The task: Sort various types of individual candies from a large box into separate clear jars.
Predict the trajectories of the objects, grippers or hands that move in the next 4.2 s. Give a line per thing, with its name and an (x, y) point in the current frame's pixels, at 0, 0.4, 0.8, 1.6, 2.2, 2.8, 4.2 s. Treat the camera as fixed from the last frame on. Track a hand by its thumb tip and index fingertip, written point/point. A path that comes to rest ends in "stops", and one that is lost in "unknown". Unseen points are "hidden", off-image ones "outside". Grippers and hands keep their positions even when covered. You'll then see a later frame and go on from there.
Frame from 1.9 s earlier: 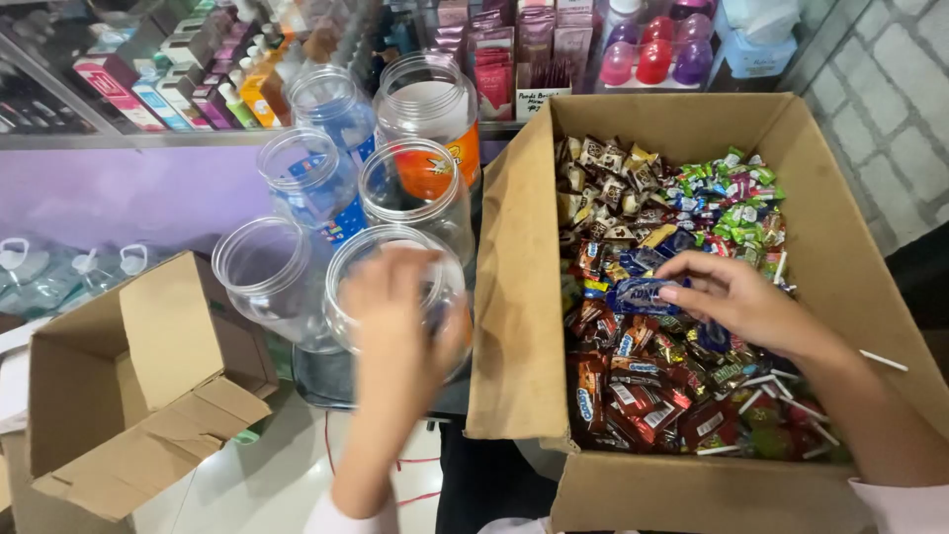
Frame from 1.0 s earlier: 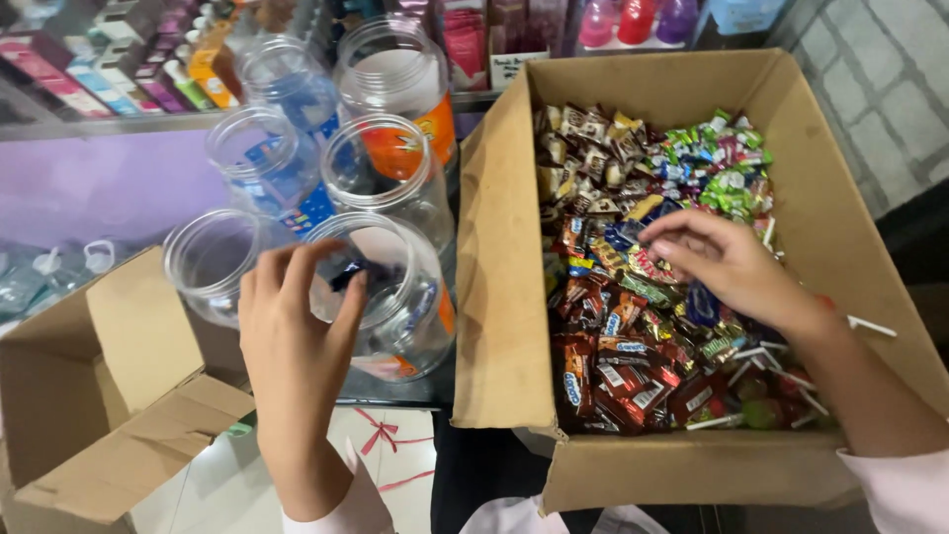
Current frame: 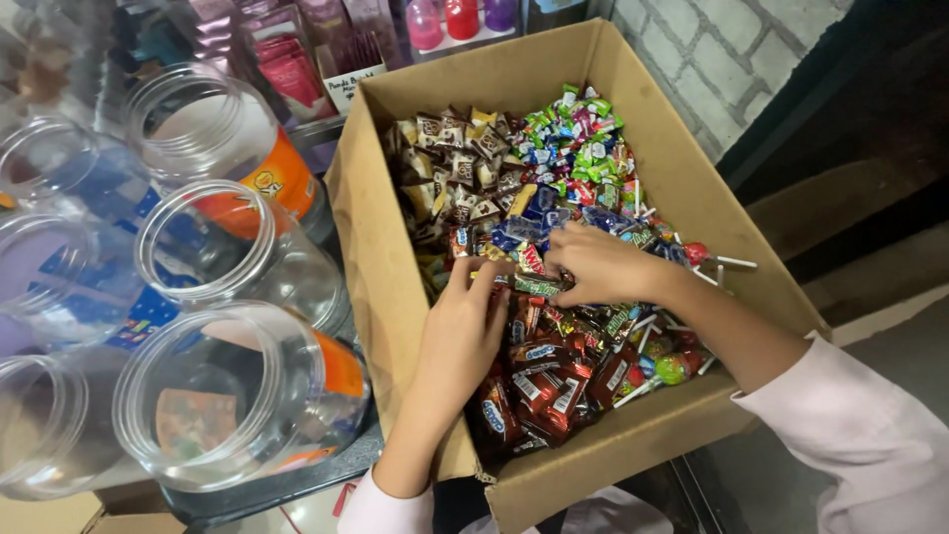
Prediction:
brown and green mini chocolate bar: (537, 286) (527, 279) (507, 277) (495, 288) hidden hidden hidden
gold Twix mini bar: (529, 260) hidden hidden (540, 262) (529, 243) (511, 293) hidden
left hand: (506, 295)/(508, 272) (525, 304)/(511, 269) (506, 292)/(494, 268) (494, 295)/(481, 278) (207, 401)/(155, 392) (510, 329)/(486, 298) (527, 307)/(509, 261)
right hand: (559, 306)/(560, 277) (556, 293)/(534, 265) (543, 275)/(522, 235) (543, 286)/(532, 257) (543, 236)/(541, 215) (540, 294)/(525, 265) (560, 271)/(562, 243)

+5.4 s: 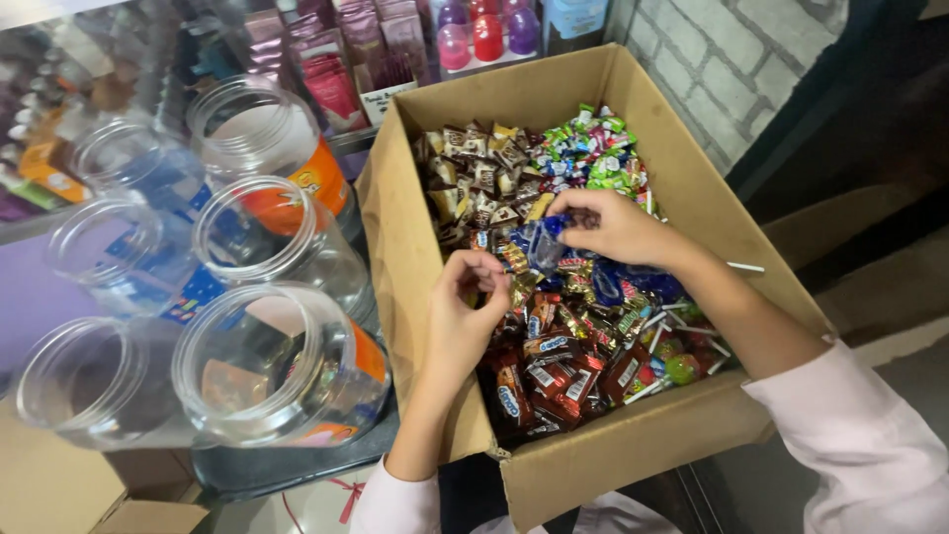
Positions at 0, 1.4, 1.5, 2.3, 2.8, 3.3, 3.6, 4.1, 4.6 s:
blue wrapped candy: (546, 242) (522, 288) (507, 289) hidden hidden hidden hidden hidden hidden
tan-gold wrapped candy: hidden hidden hidden hidden (545, 254) (543, 252) (535, 247) (425, 321) hidden
blue wrapped candy: hidden hidden hidden hidden hidden (552, 233) (560, 258) (571, 274) (556, 276)
left hand: (507, 283)/(499, 273) (499, 310)/(489, 295) (484, 314)/(471, 298) (509, 296)/(497, 275) (541, 279)/(525, 267) (541, 278)/(519, 270) (533, 275)/(514, 267) (441, 351)/(406, 321) (358, 353)/(326, 325)
right hand: (561, 240)/(553, 223) (541, 296)/(522, 272) (536, 302)/(516, 274) (545, 289)/(527, 270) (561, 250)/(557, 242) (554, 252)/(563, 223) (565, 252)/(567, 239) (571, 266)/(568, 255) (564, 265)/(555, 256)

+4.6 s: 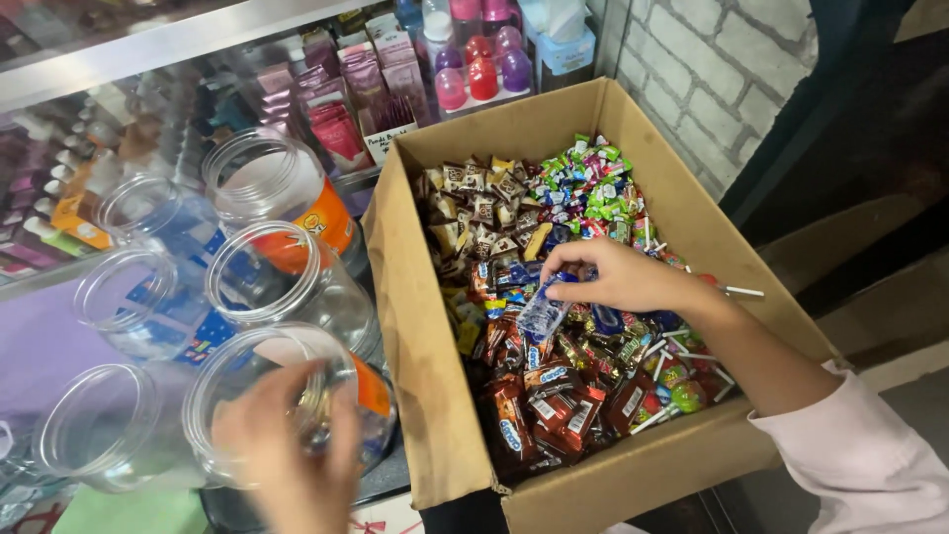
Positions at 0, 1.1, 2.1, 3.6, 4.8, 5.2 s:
blue wrapped candy: hidden hidden (537, 284) (480, 284) hidden hidden
blue wrapped candy: hidden hidden hidden (543, 283) (524, 313) (262, 392)
left hand: (346, 393)/(314, 367) (365, 378)/(313, 357) (538, 303)/(524, 283) (491, 302)/(476, 293) (520, 328)/(507, 306) (270, 386)/(229, 375)
right hand: (551, 297)/(543, 288) (553, 288)/(552, 275) (558, 284)/(544, 271) (569, 270)/(569, 260) (572, 299)/(561, 289) (566, 271)/(555, 274)

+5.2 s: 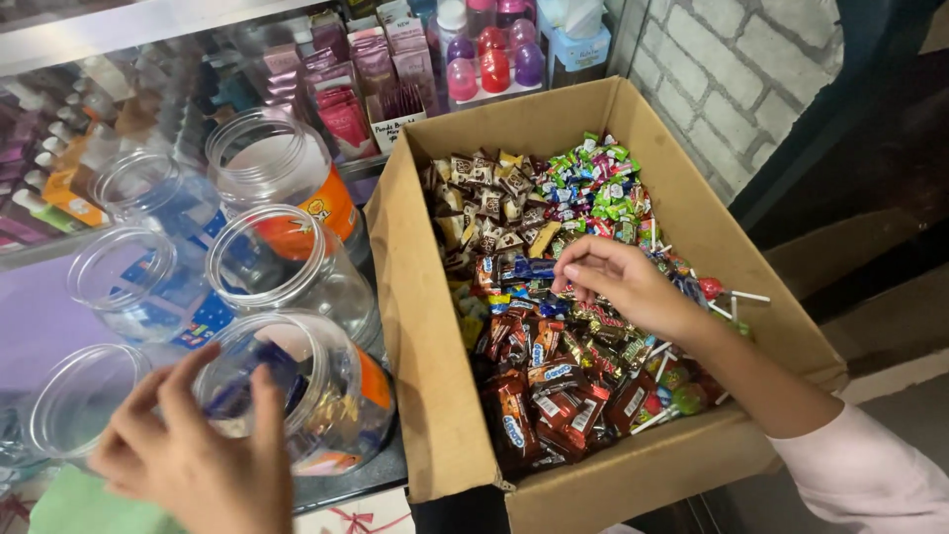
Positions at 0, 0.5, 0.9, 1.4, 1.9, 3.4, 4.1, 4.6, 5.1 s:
blue wrapped candy: (531, 270) (531, 270) (539, 273) (554, 306) (557, 294) (296, 389) hidden hidden hidden
blue wrapped candy: hidden hidden hidden hidden hidden (560, 306) (539, 346) (235, 403) hidden
left hand: (260, 377)/(218, 364) (537, 307)/(524, 288) (531, 304)/(520, 286) (532, 311)/(517, 289) (520, 311)/(510, 292) (301, 409)/(256, 389) (536, 363)/(523, 337) (259, 396)/(195, 382) (556, 311)/(547, 280)
right hand: (570, 271)/(559, 273) (560, 285)/(560, 266) (555, 286)/(557, 259) (565, 308)/(557, 291) (608, 299)/(596, 265) (568, 325)/(565, 300) (559, 360)/(546, 337) (559, 338)/(545, 320) (613, 301)/(622, 277)

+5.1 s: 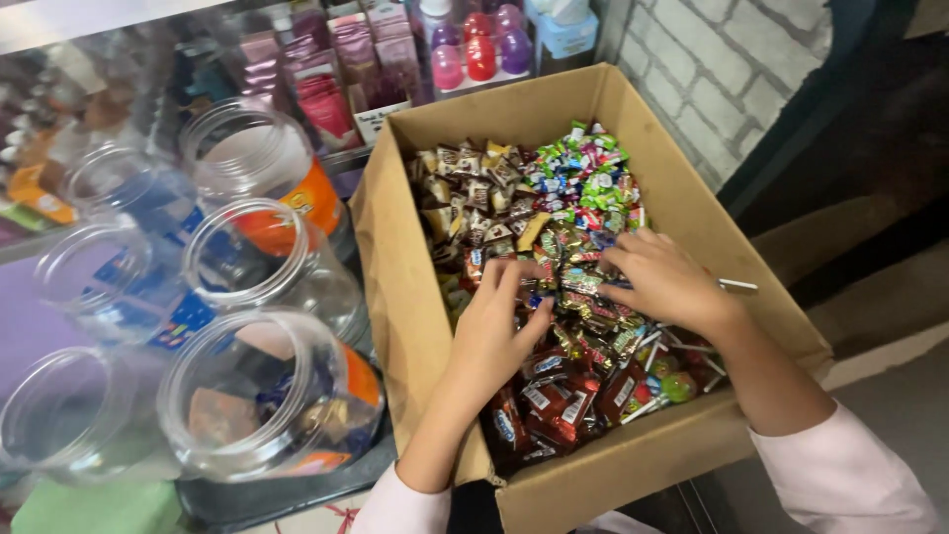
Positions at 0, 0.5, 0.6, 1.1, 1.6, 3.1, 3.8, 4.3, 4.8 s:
blue wrapped candy: hidden (605, 292) (597, 287) (524, 282) (521, 278) (533, 305) hidden hidden hidden
left hand: (547, 303)/(538, 273) (542, 306)/(529, 284) (543, 307)/(532, 286) (518, 291)/(509, 276) (512, 286)/(502, 273) (535, 330)/(519, 305) (333, 342)/(296, 320) (557, 313)/(548, 295) (552, 310)/(542, 294)
right hand: (603, 293)/(611, 269) (610, 312)/(614, 283) (600, 308)/(602, 278) (542, 314)/(537, 252) (555, 308)/(560, 296) (570, 288)/(561, 276) (573, 253)/(564, 247) (639, 287)/(620, 254) (633, 288)/(624, 268)

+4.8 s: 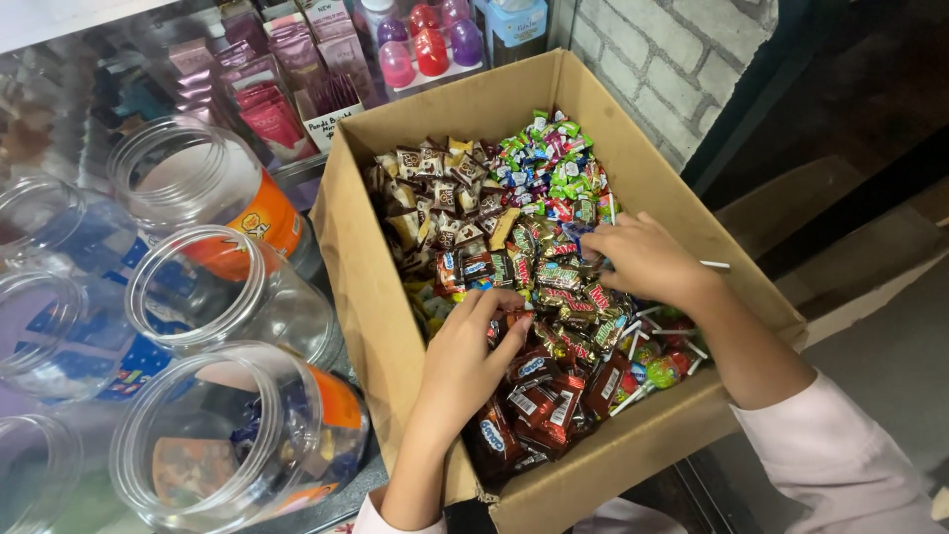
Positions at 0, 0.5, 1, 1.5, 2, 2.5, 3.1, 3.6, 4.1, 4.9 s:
brown and green mini chocolate bar: (559, 276) (521, 302) (511, 304) (503, 303) (173, 424) hidden hidden hidden hidden hidden
brown mini chocolate bar: hidden hidden hidden hidden hidden (521, 329) (210, 416) hidden hidden hidden
left hand: (525, 321)/(514, 305) (526, 324)/(506, 305) (509, 319)/(491, 302) (499, 315)/(484, 300) (213, 435)/(148, 448) (515, 351)/(499, 319) (233, 438)/(189, 437) (232, 426)/(195, 416) (376, 387)/(357, 368) (542, 322)/(535, 298)
right hand: (607, 283)/(597, 263) (542, 314)/(527, 291) (564, 290)/(558, 262) (555, 301)/(561, 280) (540, 313)/(541, 294) (534, 333)/(531, 314) (535, 340)/(532, 317) unknown

